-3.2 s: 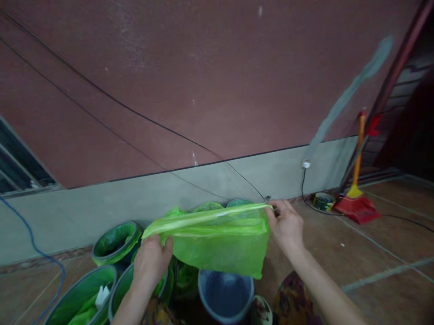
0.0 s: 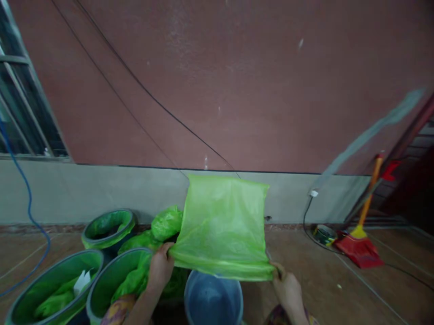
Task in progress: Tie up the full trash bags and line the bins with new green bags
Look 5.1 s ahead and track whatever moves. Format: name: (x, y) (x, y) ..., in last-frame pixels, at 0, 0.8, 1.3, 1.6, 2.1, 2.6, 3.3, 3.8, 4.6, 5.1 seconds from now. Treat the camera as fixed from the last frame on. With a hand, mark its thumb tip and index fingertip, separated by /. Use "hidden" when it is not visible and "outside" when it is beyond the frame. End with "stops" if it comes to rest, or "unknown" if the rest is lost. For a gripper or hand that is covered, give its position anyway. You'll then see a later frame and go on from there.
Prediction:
green plastic trash bag: (224, 227) (221, 276) (229, 276) (232, 266) (233, 254) (235, 275) (236, 266) (296, 260) (236, 268) (220, 285)
left hand: (168, 254)/(175, 243) (171, 296)/(176, 282) (172, 297)/(174, 278) (175, 272)/(175, 259) (169, 271)/(176, 258) (169, 289)/(177, 283) (181, 284)/(180, 269) (259, 312)/(242, 255) (191, 262)/(188, 259) (175, 266)/(172, 265)

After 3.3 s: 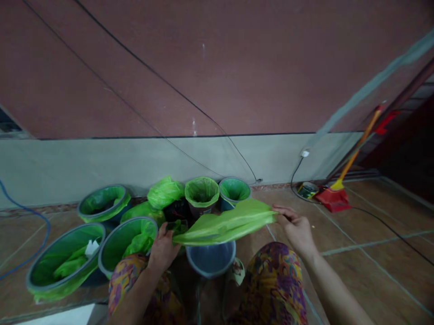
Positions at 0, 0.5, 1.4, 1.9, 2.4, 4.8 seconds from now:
green plastic trash bag: (227, 224) (284, 213) (227, 226) (212, 241) (202, 241) (205, 245)
left hand: (178, 243)/(177, 232) (248, 257)/(233, 215) (183, 226)/(180, 223) (168, 231)/(165, 230) (154, 230)/(149, 222) (195, 234)/(197, 235)
right hand: (274, 213)/(270, 212) (243, 201)/(234, 197) (274, 198)/(266, 199) (253, 193)/(241, 201) (252, 203)/(253, 192) (210, 238)/(211, 238)

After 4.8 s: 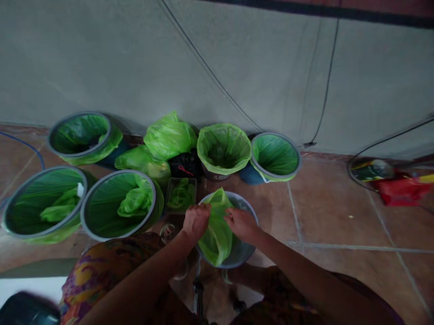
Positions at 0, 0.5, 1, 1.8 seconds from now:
green plastic trash bag: (216, 229) (223, 226) (226, 232) (225, 234)
left hand: (205, 212)/(208, 212) (213, 222)/(211, 197) (190, 228)/(197, 210) (188, 210)/(191, 208)
right hand: (225, 222)/(226, 219) (239, 227)/(233, 226) unknown

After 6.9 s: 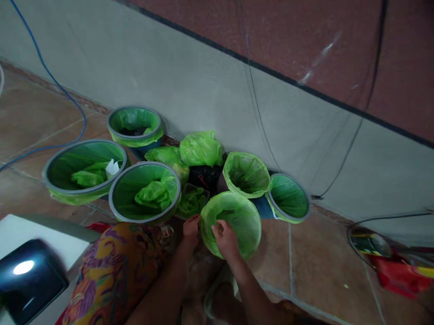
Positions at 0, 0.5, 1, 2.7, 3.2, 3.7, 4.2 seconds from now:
green plastic trash bag: (232, 225) (231, 225) (231, 227) (236, 231) (234, 239) stops
left hand: (203, 217)/(201, 216) (202, 214)/(202, 214) (205, 214)/(203, 213) (214, 226)/(212, 219) (214, 212)/(213, 205) (212, 219)/(213, 211) (221, 211)/(212, 198)
right hand: (215, 226)/(216, 223) (222, 224)/(220, 226) (213, 229)/(211, 231) (210, 222)/(208, 225) (235, 205)/(231, 199) (236, 206)/(234, 206) (250, 212)/(244, 208)

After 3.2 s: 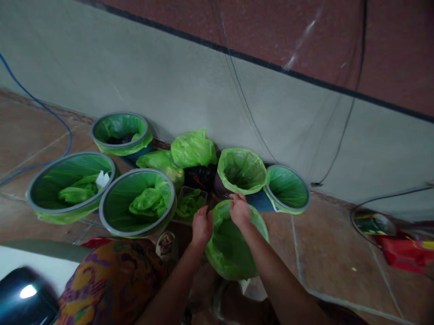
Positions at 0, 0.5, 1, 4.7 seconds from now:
left hand: (211, 214)/(210, 207) (211, 222)/(212, 213) (219, 212)/(209, 200) (227, 286)/(231, 272)
right hand: (234, 204)/(229, 199) (235, 205)/(232, 205) (249, 209)/(243, 206) (272, 287)/(262, 286)

